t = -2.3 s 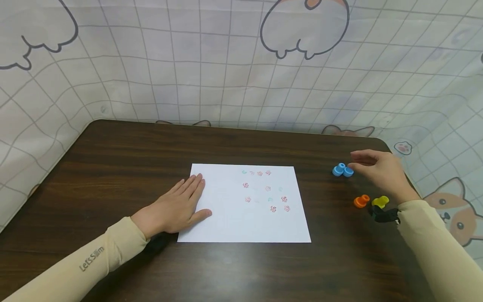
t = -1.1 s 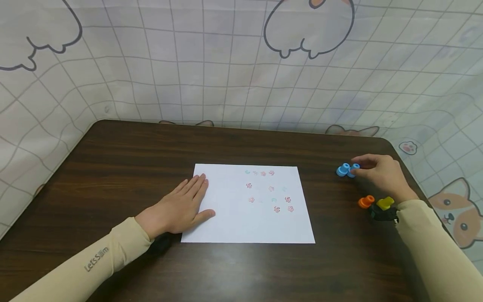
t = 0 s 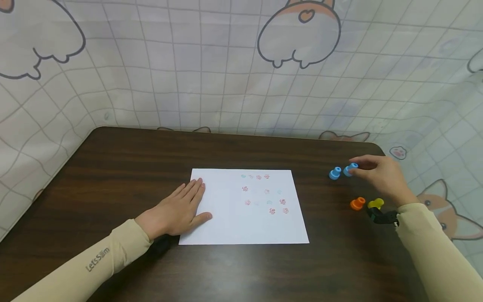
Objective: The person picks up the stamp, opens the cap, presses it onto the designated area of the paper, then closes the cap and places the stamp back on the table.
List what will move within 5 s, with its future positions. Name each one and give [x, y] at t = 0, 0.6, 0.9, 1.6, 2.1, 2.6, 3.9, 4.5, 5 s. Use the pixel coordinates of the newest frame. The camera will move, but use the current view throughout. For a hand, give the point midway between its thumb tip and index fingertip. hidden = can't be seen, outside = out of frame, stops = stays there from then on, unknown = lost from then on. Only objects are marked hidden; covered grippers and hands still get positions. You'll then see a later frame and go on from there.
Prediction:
light blue stamp: [351, 169] [351, 162] [346, 161] [320, 161] [302, 160] [284, 163] [272, 163] [262, 170] [257, 172]
light blue stamp cap: [347, 172] [346, 166] [340, 164] [314, 163] [296, 162] [278, 165] [266, 166] [256, 172] [250, 175]
right hand: [344, 165] [344, 161] [339, 160] [317, 159] [299, 159] [283, 162] [271, 162] [262, 167] [257, 170]

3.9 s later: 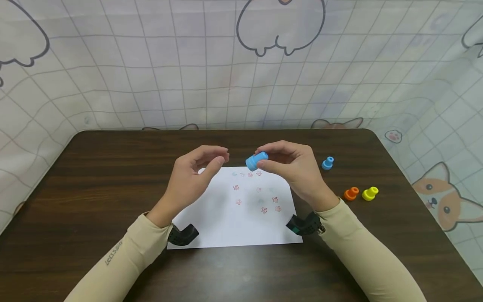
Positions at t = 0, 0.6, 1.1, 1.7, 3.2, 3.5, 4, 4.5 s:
light blue stamp: [257, 160] [247, 168] [242, 170] stops
light blue stamp cap: [251, 164] [240, 171] [235, 174] stops
left hand: [224, 156] [233, 170] [235, 175] stops
right hand: [256, 159] [247, 165] [242, 168] stops

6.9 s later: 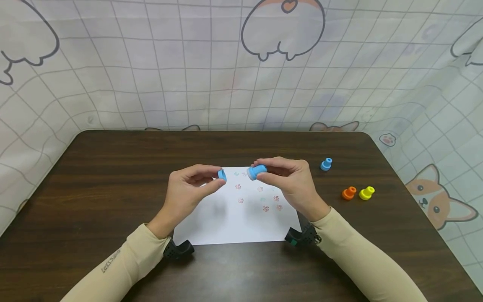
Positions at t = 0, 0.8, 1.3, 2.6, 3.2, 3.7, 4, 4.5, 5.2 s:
light blue stamp: [257, 172] [258, 180] [258, 190] [255, 200] [254, 203] stops
right hand: [256, 169] [256, 177] [255, 186] [253, 198] [251, 201] [250, 203] stops

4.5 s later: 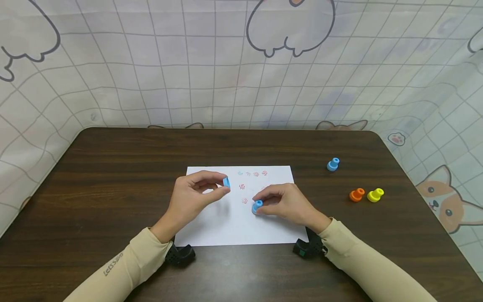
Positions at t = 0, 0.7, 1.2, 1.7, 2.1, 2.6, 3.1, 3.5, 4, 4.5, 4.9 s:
light blue stamp: [257, 206] [257, 206] [257, 207] [256, 207] [256, 207] [256, 208] [262, 195] [272, 183] [283, 174] [292, 171] [294, 169]
light blue stamp cap: [226, 183] [226, 183] [227, 183] [227, 183] [227, 183] [226, 183] [227, 177] [237, 174] [256, 173] [268, 171] [271, 174]
left hand: [226, 184] [227, 184] [227, 185] [228, 185] [227, 184] [227, 184] [227, 179] [237, 177] [256, 174] [267, 172] [270, 174]
right hand: [254, 205] [253, 206] [253, 207] [253, 206] [253, 207] [252, 207] [259, 195] [268, 183] [281, 173] [289, 170] [292, 168]

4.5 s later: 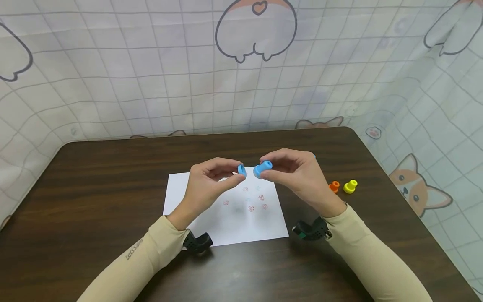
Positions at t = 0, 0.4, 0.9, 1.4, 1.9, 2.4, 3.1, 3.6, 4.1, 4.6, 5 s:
light blue stamp: [263, 169] [264, 167] [260, 171] [256, 172] [255, 173] [254, 173] [253, 172] [251, 175] [260, 171] [271, 171] [282, 174]
light blue stamp cap: [241, 170] [245, 173] [246, 175] [248, 177] [247, 177] [247, 177] [246, 176] [243, 177] [254, 175] [266, 174] [277, 178]
left hand: [241, 172] [244, 174] [245, 177] [246, 178] [246, 178] [246, 178] [245, 178] [241, 179] [219, 170] [198, 177] [191, 186]
right hand: [260, 168] [263, 166] [258, 170] [255, 172] [254, 174] [253, 173] [252, 173] [249, 174] [258, 170] [267, 170] [278, 175]

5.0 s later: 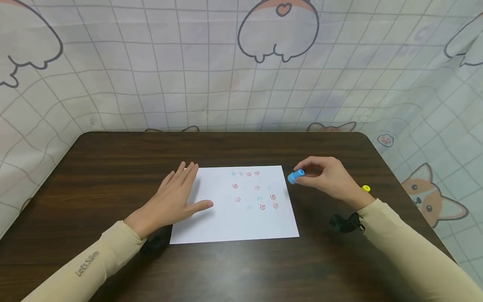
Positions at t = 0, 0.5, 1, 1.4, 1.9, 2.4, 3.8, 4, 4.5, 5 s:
light blue stamp: [297, 175] [308, 181] [317, 184] [324, 186] [333, 188] stops
light blue stamp cap: [291, 179] [304, 184] [314, 188] [321, 190] [331, 191] stops
left hand: [206, 182] [203, 193] [202, 199] unknown
right hand: [292, 176] [303, 181] [312, 184] [319, 185] [327, 188] [330, 189] [321, 155] [319, 157] [316, 161] [315, 164]

